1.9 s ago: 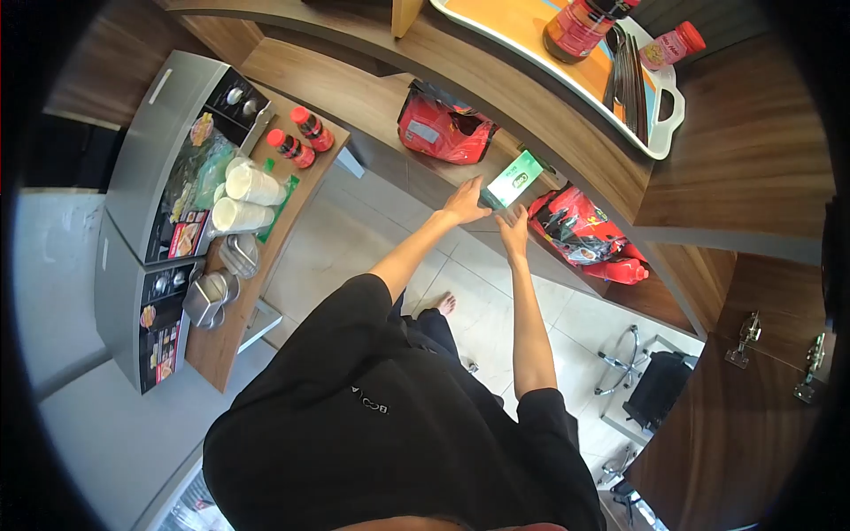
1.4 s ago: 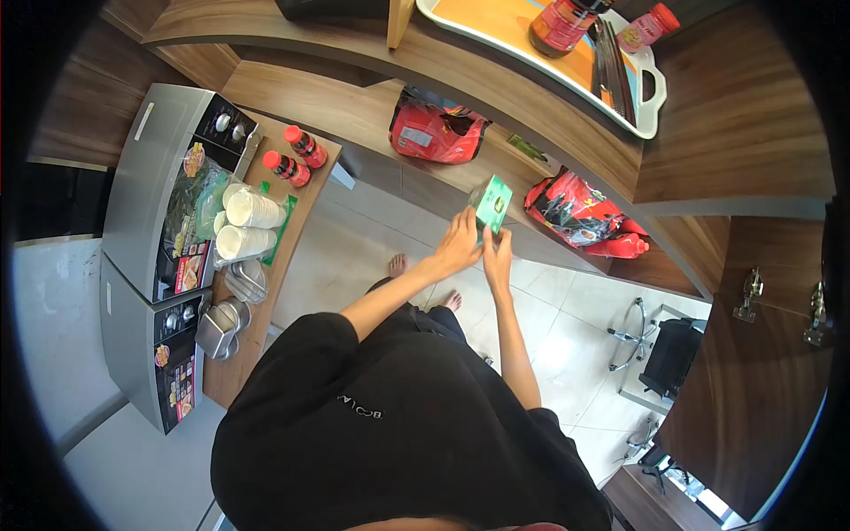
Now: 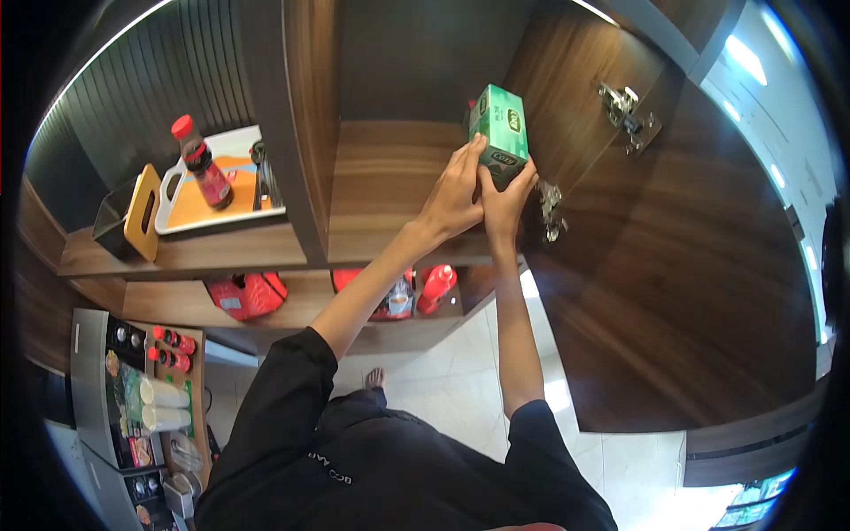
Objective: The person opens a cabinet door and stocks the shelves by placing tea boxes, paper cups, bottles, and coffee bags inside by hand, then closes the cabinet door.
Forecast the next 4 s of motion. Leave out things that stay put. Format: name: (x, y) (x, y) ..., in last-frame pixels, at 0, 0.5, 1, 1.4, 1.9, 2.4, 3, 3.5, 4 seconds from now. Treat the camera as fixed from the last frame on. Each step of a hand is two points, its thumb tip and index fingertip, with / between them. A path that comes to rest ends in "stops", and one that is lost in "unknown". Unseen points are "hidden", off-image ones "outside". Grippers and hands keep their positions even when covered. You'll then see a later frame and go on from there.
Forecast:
green tea box: (499, 131) (495, 110) (498, 105) (499, 112) stops
tall pack of paper cups: (167, 418) (167, 418) (167, 418) (167, 418) (167, 418) (167, 418) (167, 418) (149, 409) (146, 395)
left hand: (487, 189)/(481, 136) (483, 128)/(475, 115) (486, 136)/(480, 120) (475, 161)/(461, 139) (458, 237)/(444, 203) (313, 405)/(296, 392) (174, 438)/(161, 445) (154, 432)/(142, 433) (147, 422)/(131, 419)
right hand: (480, 166)/(524, 148) (484, 131)/(525, 120) (486, 147)/(505, 131) (478, 179)/(500, 162) (471, 219)/(478, 200) (373, 371)/(371, 360) (169, 407)/(157, 383) (143, 392)/(142, 383) (146, 367)/(146, 362)

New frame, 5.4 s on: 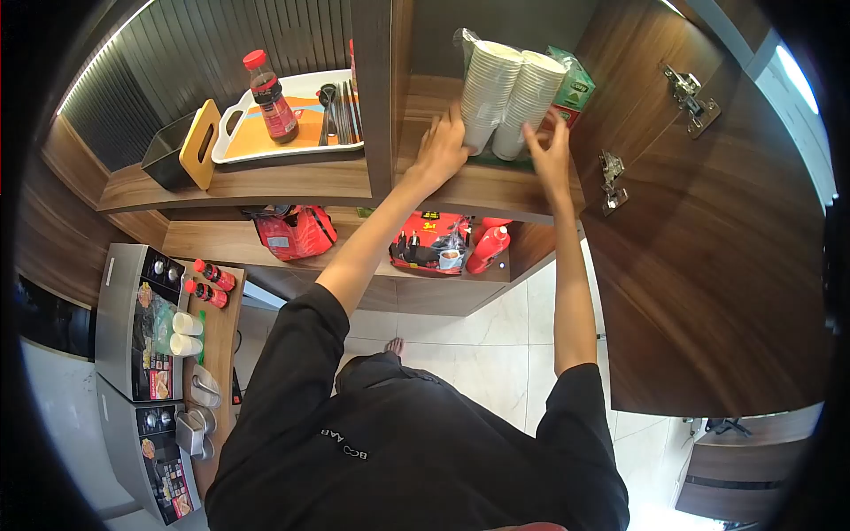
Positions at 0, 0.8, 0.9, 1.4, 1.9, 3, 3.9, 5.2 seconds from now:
tall pack of paper cups: (509, 101) (506, 60) stops
dark sauce bottle with red cap: (207, 292) (207, 292) (207, 292) (207, 292) (207, 292) (205, 289) (265, 340) (492, 138)
dark sauce bottle with red cap: (215, 275) (215, 275) (215, 275) (215, 275) (215, 275) (209, 268) (273, 316) (492, 316)
left hand: (476, 143)/(460, 106) (475, 97)/(462, 91) (474, 93)/(461, 89) (472, 114)/(448, 93) (390, 314)/(377, 282) (195, 291)/(186, 289) (254, 335)/(245, 328) (520, 114)/(492, 95)
right hand: (529, 123)/(550, 107) (497, 114)/(512, 95) (496, 115)/(510, 94) (499, 146)/(502, 133) (467, 264)/(475, 247) (197, 277)/(201, 262) (267, 317)/(268, 305) (496, 310)/(519, 301)

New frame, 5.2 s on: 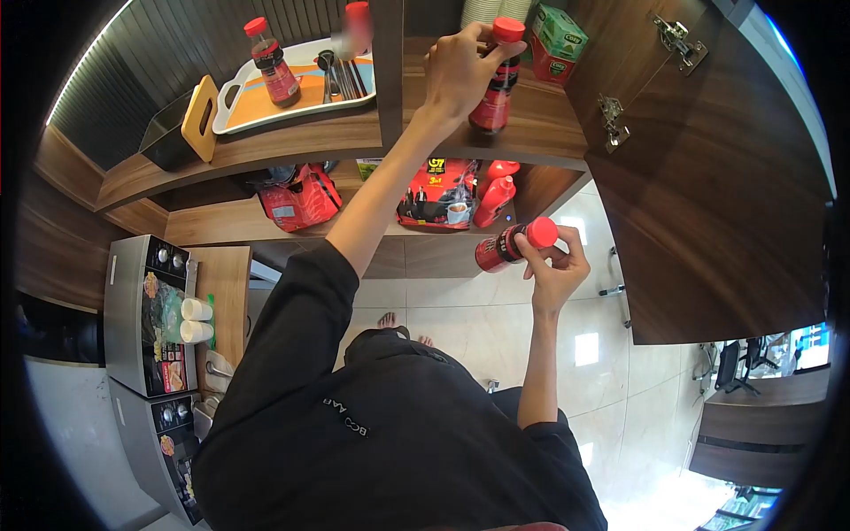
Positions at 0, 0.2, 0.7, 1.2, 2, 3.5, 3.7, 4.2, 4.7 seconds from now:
dark sauce bottle with red cap: (497, 80) (473, 68) (468, 64) (463, 65) (431, 24) hidden hidden hidden hidden
dark sauce bottle with red cap: (514, 246) (515, 237) (530, 122) (491, 85) (451, 38) (422, 23) stops
left hand: (524, 52)/(496, 39) (496, 41)/(471, 31) (470, 81)/(445, 62) (491, 137)/(441, 78) (451, 99)/(428, 69) (457, 156)/(452, 125) (431, 221)/(420, 189) (290, 357)/(278, 355) (188, 354)/(178, 362)
right hand: (517, 239)/(539, 229) (520, 225)/(542, 216) (537, 86)/(558, 81) (493, 55)/(513, 48) (432, 66)/(458, 51) (453, 117)/(449, 98) (457, 152)/(455, 129) (345, 301)/(353, 297) (193, 309)/(186, 288)

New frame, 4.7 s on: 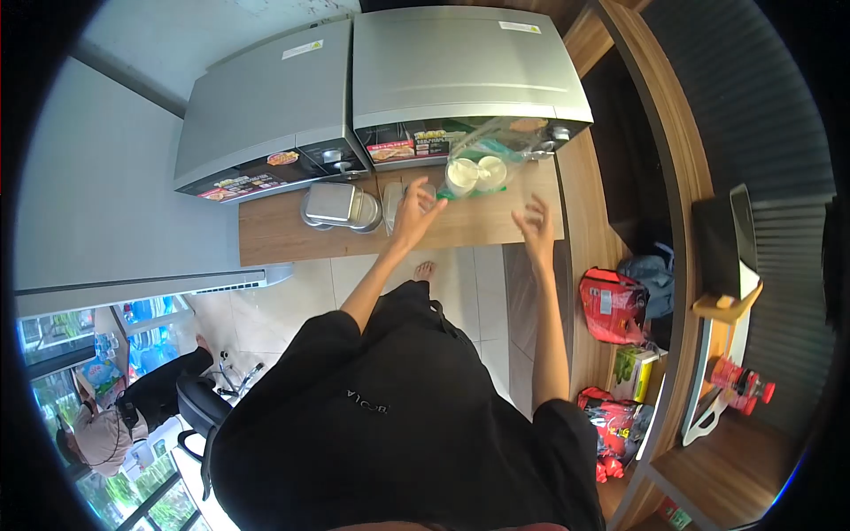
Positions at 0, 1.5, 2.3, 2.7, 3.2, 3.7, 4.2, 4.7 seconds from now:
short paper cup stacks in a loose plastic bag: (475, 173) (594, 489) (661, 527) (678, 500) (700, 488) (704, 487) (697, 488) (697, 488)
left hand: (445, 204)/(425, 178) (610, 482)/(612, 480) outside/(686, 516) (652, 496)/(679, 471) (686, 481)/(703, 466) (691, 475)/(710, 460) (645, 499)/(671, 481) (522, 410)/(525, 398)
right hand: (511, 216)/(535, 196) (601, 518)/(601, 521) outside (655, 506)/(652, 513) (673, 489)/(676, 494) (676, 485)/(682, 489) (645, 502)/(655, 500) (499, 455)/(505, 447)

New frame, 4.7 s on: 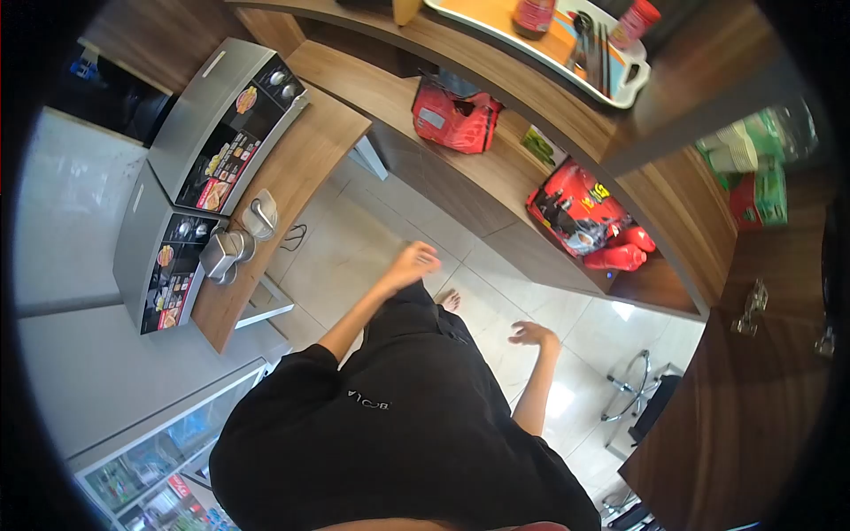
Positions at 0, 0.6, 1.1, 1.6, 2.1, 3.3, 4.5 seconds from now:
red and black coffee bag: (456, 115) (456, 115) (449, 116) (443, 132) (478, 226) (757, 225) (726, 156)
left hand: (438, 260)/(434, 249) (386, 106)/(384, 103) (418, 90)/(414, 86) (395, 106)/(399, 99) (429, 207)/(425, 202) (751, 193)/(748, 189) (660, 230)/(668, 189)
right hand: (511, 329)/(517, 318) (489, 135)/(503, 128) (487, 119)/(492, 122) (495, 145)/(495, 148) (547, 255)/(544, 255) (802, 259)/(802, 260) (710, 176)/(710, 167)

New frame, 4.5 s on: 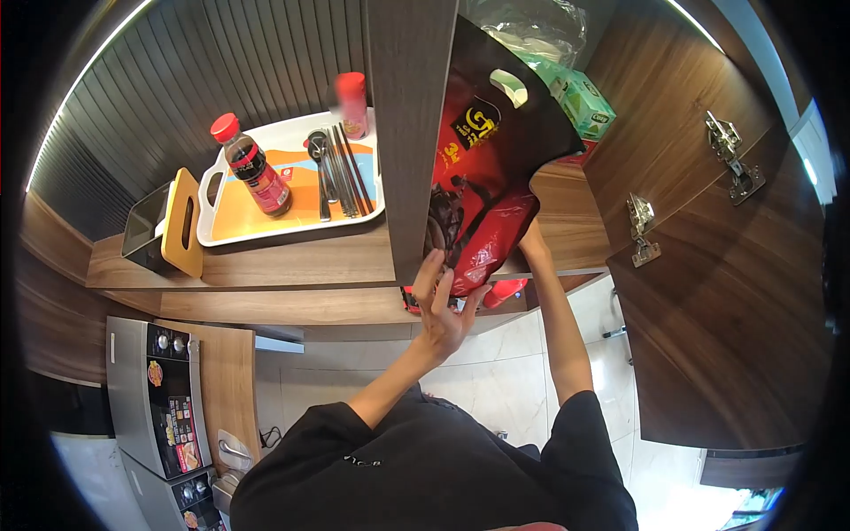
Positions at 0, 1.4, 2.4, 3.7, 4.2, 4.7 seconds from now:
red and black coffee bag: (489, 166) (514, 152) (509, 156) (509, 156) hidden hidden
red and black coffee bag: (413, 300) (413, 300) (413, 300) (484, 358) (585, 205) (511, 171)
left hand: (484, 284)/(448, 269) (501, 268)/(494, 245) (463, 333)/(461, 310) (429, 362)/(424, 365) (555, 185)/(533, 183) (511, 174)/(466, 143)
right hand: (499, 185)/(496, 173) (550, 143)/(533, 134) (536, 289)/(541, 279) (550, 339)/(546, 340) (702, 199)/(687, 197) (600, 141)/(601, 136)

